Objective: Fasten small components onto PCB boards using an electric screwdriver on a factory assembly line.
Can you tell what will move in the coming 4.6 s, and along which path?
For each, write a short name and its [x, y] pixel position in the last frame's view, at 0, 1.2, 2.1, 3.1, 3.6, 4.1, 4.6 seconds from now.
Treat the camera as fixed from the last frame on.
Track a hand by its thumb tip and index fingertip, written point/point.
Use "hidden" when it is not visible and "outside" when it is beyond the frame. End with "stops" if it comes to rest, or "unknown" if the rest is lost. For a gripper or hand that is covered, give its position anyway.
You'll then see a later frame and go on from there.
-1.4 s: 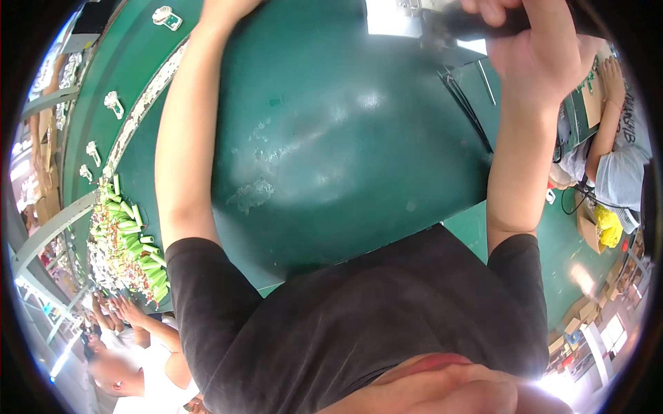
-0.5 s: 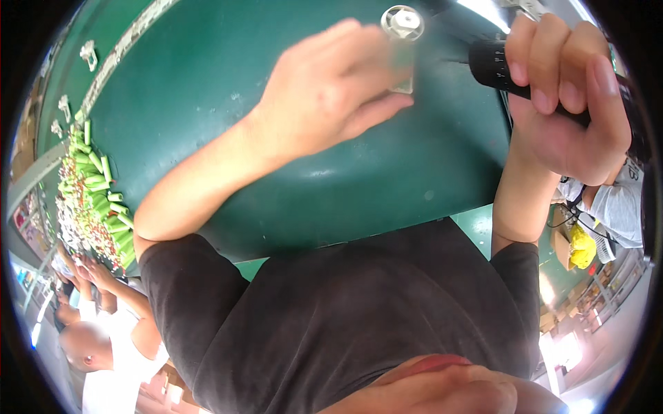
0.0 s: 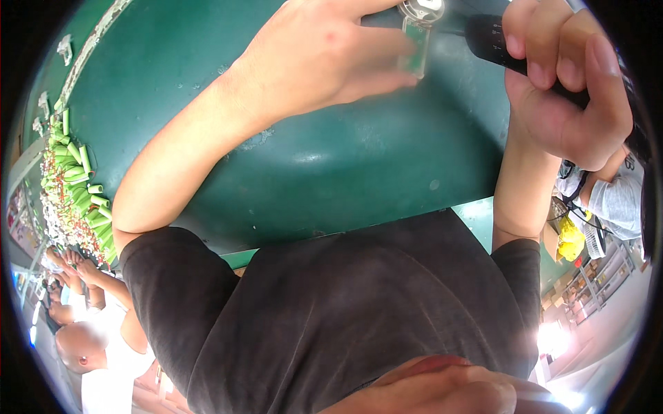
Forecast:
black electric screwdriver: [559, 64] [547, 44] [568, 40] hidden hidden [606, 85] [589, 65]
left hand: [400, 59]/[399, 37] [407, 72]/[412, 56] [393, 74]/[408, 53] unknown

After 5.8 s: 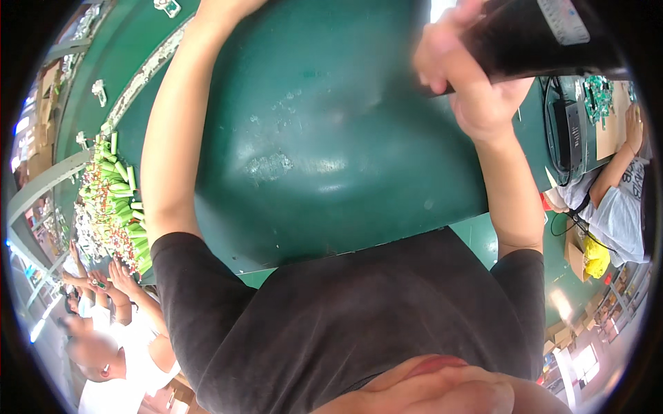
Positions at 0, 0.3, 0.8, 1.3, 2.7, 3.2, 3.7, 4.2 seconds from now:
black electric screwdriver: [518, 41] [525, 42] [524, 46] [511, 44] [456, 20] [431, 11] outside hidden
clear plastic housing with green circuit board: hidden hidden hidden hidden outside outside outside [405, 92]
left hand: outside outside outside outside outside outside outside [391, 117]/[396, 40]
right hand: [424, 35]/[459, 18] [443, 45]/[465, 11] [430, 49]/[458, 20] [428, 47]/[451, 21] [401, 60]/[408, 5] [399, 55]/outside [398, 46]/outside unknown

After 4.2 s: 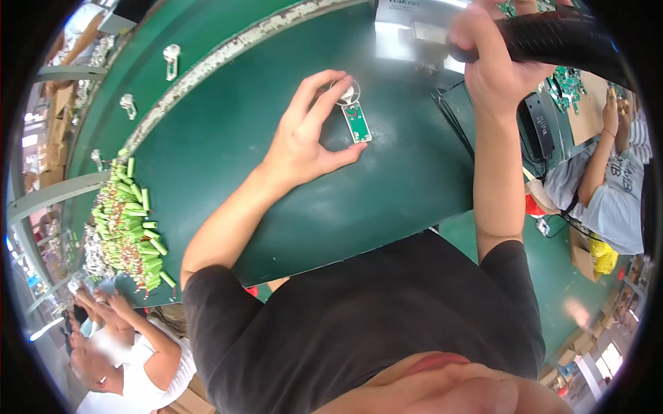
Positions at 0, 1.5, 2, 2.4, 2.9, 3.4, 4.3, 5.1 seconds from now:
black electric screwdriver: [528, 38] [424, 74] [418, 76] [407, 76] [452, 58] [392, 48] [414, 50] [420, 51]
clear plastic housing with green circuit board: [353, 112] [354, 116] [354, 119] [352, 118] [347, 112] outside outside outside
left hand: [356, 137]/[348, 74] [364, 139]/[361, 124] [364, 142]/[360, 126] [359, 138]/[354, 123] [357, 136]/[354, 117] [259, 7]/outside [399, 230]/[476, 276] [401, 254]/[478, 336]

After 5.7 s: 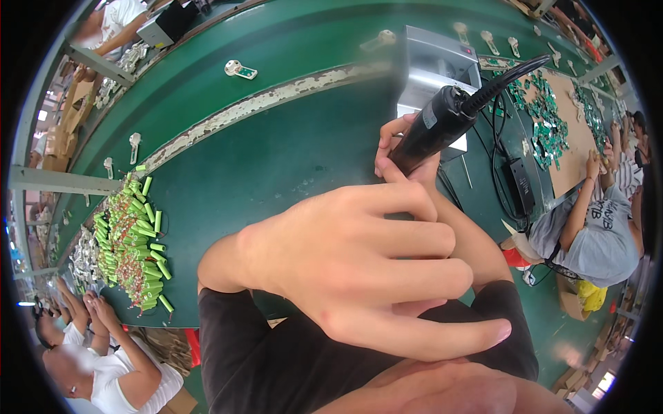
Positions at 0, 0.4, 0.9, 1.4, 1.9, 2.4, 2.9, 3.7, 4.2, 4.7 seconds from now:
black electric screwdriver: [431, 130] [429, 130] [431, 128] [431, 128] [432, 126] [434, 125] [434, 124] [434, 125] [434, 125] [440, 119]
left hand: [413, 265]/[480, 321] [424, 268]/[479, 309] [408, 315]/[420, 319] [398, 312]/[411, 324] [422, 322]/[438, 344] [403, 320]/[415, 331] [395, 305]/[398, 314] [399, 320]/[409, 328] [406, 330]/[413, 334] [379, 166]/[402, 169]

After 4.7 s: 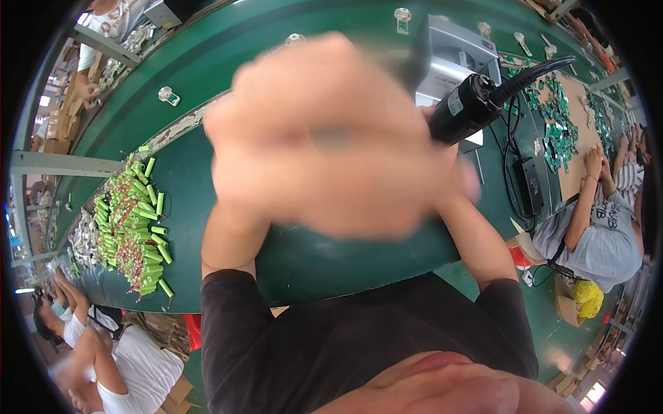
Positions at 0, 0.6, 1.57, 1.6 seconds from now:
black electric screwdriver: [461, 112] [454, 119] [563, 131] [562, 127]
clear plastic housing with green circuit board: [293, 39] [293, 39] [387, 141] [402, 155]
left hand: [416, 156]/[447, 162] [222, 63]/[218, 64] [344, 123]/[349, 93] [354, 139]/[360, 109]
right hand: [396, 148]/[419, 109] [401, 149]/[422, 105] [511, 102]/[560, 82] [518, 97]/[568, 82]

